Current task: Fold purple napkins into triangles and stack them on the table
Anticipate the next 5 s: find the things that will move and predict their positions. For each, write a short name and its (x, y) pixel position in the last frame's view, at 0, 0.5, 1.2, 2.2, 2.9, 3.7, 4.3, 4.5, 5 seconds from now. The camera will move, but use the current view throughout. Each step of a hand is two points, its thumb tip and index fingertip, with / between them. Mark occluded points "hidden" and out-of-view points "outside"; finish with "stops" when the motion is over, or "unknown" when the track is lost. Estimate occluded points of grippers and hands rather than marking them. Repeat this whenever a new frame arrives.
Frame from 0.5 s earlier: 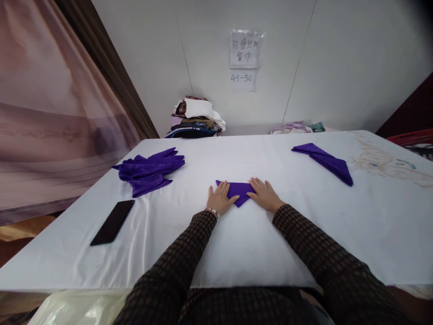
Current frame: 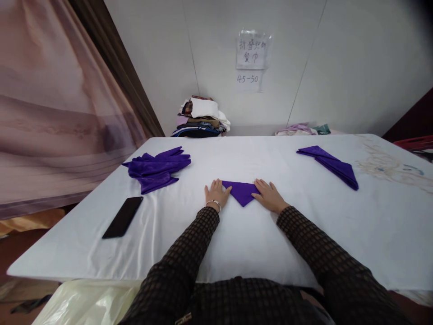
purple napkin folded into a triangle: (243, 191) (242, 192) (243, 193) (241, 188) (239, 187) (236, 185) (236, 186) stops
left hand: (229, 187)/(223, 181) (222, 182)/(226, 175) (220, 186)/(223, 181) (233, 195)/(239, 189) (236, 189)/(233, 179) (235, 189)/(233, 178) (233, 187)/(231, 177) stops
right hand: (253, 194)/(252, 182) (253, 195)/(253, 183) (252, 191)/(249, 181) (249, 188)/(247, 179) (248, 191)/(248, 180) (237, 198)/(237, 183) (240, 182)/(243, 181) (228, 187)/(230, 176) (228, 194)/(229, 179)

